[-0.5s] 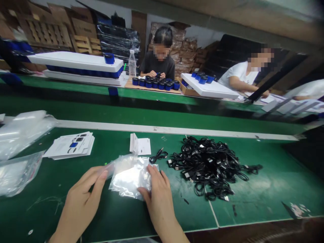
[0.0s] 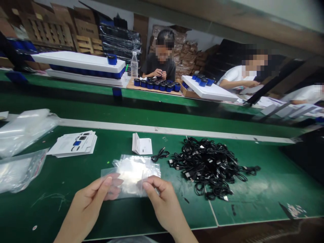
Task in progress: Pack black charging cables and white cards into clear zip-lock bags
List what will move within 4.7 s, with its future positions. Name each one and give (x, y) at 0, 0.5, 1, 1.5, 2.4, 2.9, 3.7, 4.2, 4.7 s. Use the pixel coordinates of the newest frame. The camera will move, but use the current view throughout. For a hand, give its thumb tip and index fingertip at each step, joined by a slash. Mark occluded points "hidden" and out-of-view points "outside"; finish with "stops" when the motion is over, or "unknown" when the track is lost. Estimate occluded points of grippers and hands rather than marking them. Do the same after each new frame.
clear zip-lock bag: (124, 183) (131, 188) (132, 191) (126, 185) (118, 181) (118, 177) (108, 156) (104, 160) (112, 168)
white printed card: hidden hidden hidden hidden (143, 145) (143, 145) (113, 199) (125, 191) (128, 181)
left hand: (113, 177)/(117, 176) (129, 198)/(128, 193) (128, 199)/(129, 195) (133, 196)/(131, 210) (123, 188)/(119, 205) (119, 180)/(118, 196) (103, 166)/(105, 175) (104, 169)/(102, 179) (126, 190)/(128, 194)
right hand: (144, 182)/(139, 187) (128, 198)/(128, 205) (133, 200)/(126, 208) (132, 198)/(126, 195) (136, 144)/(143, 138) (143, 140)/(143, 140) (124, 197)/(119, 196) (122, 197)/(119, 206) (136, 193)/(130, 201)

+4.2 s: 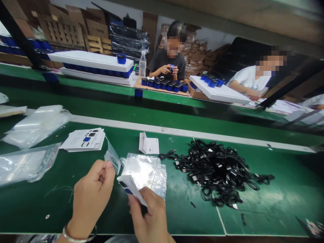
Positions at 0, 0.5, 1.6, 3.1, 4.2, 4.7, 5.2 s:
clear zip-lock bag: (112, 157) (120, 165) (126, 177) (134, 182) (128, 219) (137, 207) (140, 204)
white printed card: (132, 189) (135, 179) (123, 178) (132, 183) (124, 226) (137, 213) (141, 211)
coiled black charging cable: (168, 156) (168, 156) (163, 158) (141, 187) (131, 210) (139, 210) (142, 207)
left hand: (112, 166)/(111, 176) (133, 188)/(134, 192) (137, 181)/(136, 192) (135, 200)/(139, 202) (130, 214)/(132, 199) (141, 194)/(140, 192) (133, 186)/(131, 194)
right hand: (129, 196)/(126, 204) (143, 192)/(137, 200) (168, 161)/(164, 156) (147, 193)/(139, 198) (143, 202)/(144, 211) (148, 192)/(147, 200) (153, 189)/(154, 201)

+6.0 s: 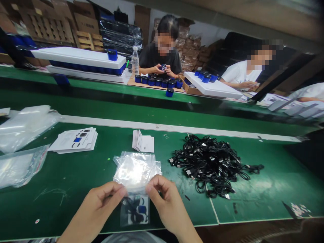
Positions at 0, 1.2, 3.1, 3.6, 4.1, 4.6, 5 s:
clear zip-lock bag: hidden hidden (131, 177) (132, 170) (125, 172) (131, 175) (134, 173)
left hand: (128, 188)/(125, 200) (132, 184)/(132, 194) (133, 203)/(130, 190) (118, 161)/(118, 162) (112, 166)/(107, 163) (130, 184)/(131, 183) (131, 188)/(134, 185)
right hand: (146, 185)/(148, 194) (140, 184)/(138, 197) (140, 184)/(139, 181) (142, 186)/(149, 162) (144, 175)/(140, 182) (130, 189)/(130, 195) (131, 193)/(130, 196)

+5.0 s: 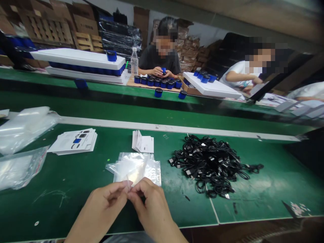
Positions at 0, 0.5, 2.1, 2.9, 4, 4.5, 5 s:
clear zip-lock bag: (134, 174) (134, 173) (131, 175) (125, 166) (114, 153) (119, 167) (124, 173)
white printed card: hidden hidden hidden (145, 142) (120, 195) (127, 176) (123, 175)
left hand: (131, 189)/(134, 186) (129, 184)/(128, 198) (126, 185)/(121, 198) (119, 172)/(117, 185) (105, 170)/(104, 178) (130, 192)/(129, 200) unknown
right hand: (131, 194)/(130, 197) (130, 196)/(127, 202) (144, 170)/(143, 174) (146, 136)/(145, 136) (131, 202)/(125, 193) (138, 193)/(131, 195) (133, 193)/(132, 191)

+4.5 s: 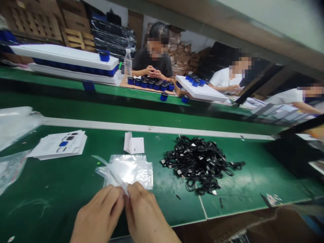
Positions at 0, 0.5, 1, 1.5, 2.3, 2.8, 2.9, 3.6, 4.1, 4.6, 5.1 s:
clear zip-lock bag: (109, 170) (114, 175) (113, 177) (112, 179) (113, 179) (114, 175) (115, 176) (119, 179) (118, 204) (126, 197) (122, 206)
white printed card: (118, 178) (114, 178) (112, 178) (111, 180) (111, 178) (114, 174) (115, 175) (116, 177) (116, 208) (124, 204) (120, 216)
coiled black charging cable: hidden hidden (188, 170) (174, 165) (128, 189) (127, 192) (128, 189) (121, 180) (114, 200) (123, 201) (121, 204)
coiled black charging cable: hidden hidden hidden (163, 166) (152, 166) stops
right hand: (129, 196)/(122, 198) (123, 195)/(122, 193) (183, 163)/(186, 170) (172, 166)/(170, 163) (132, 191)/(128, 203) (132, 210)/(120, 205) (131, 204)/(122, 204) (133, 192)/(134, 184) (133, 197)/(131, 191) (139, 191)/(141, 200) (134, 188)/(136, 196)

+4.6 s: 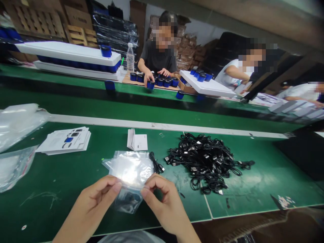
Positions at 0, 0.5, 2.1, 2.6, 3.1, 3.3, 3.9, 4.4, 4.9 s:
clear zip-lock bag: (129, 194) (126, 203) (123, 217) hidden hidden hidden hidden hidden hidden
white printed card: (128, 201) (123, 213) (124, 224) hidden hidden hidden hidden hidden hidden
coiled black charging cable: (127, 198) (125, 202) (120, 217) hidden hidden hidden hidden hidden hidden
clear zip-lock bag: hidden hidden hidden (129, 174) (113, 183) (120, 190) (127, 187) (123, 192) (121, 183)
left hand: (121, 183)/(120, 191) (124, 181)/(124, 188) (126, 191)/(127, 200) unknown
right hand: (143, 189)/(145, 198) (138, 186)/(139, 193) (129, 193)/(126, 206) (127, 189)/(126, 184) (115, 206)/(110, 209) (142, 189)/(145, 171) (124, 193)/(130, 199) (119, 194)/(119, 206) (120, 200)/(119, 199)

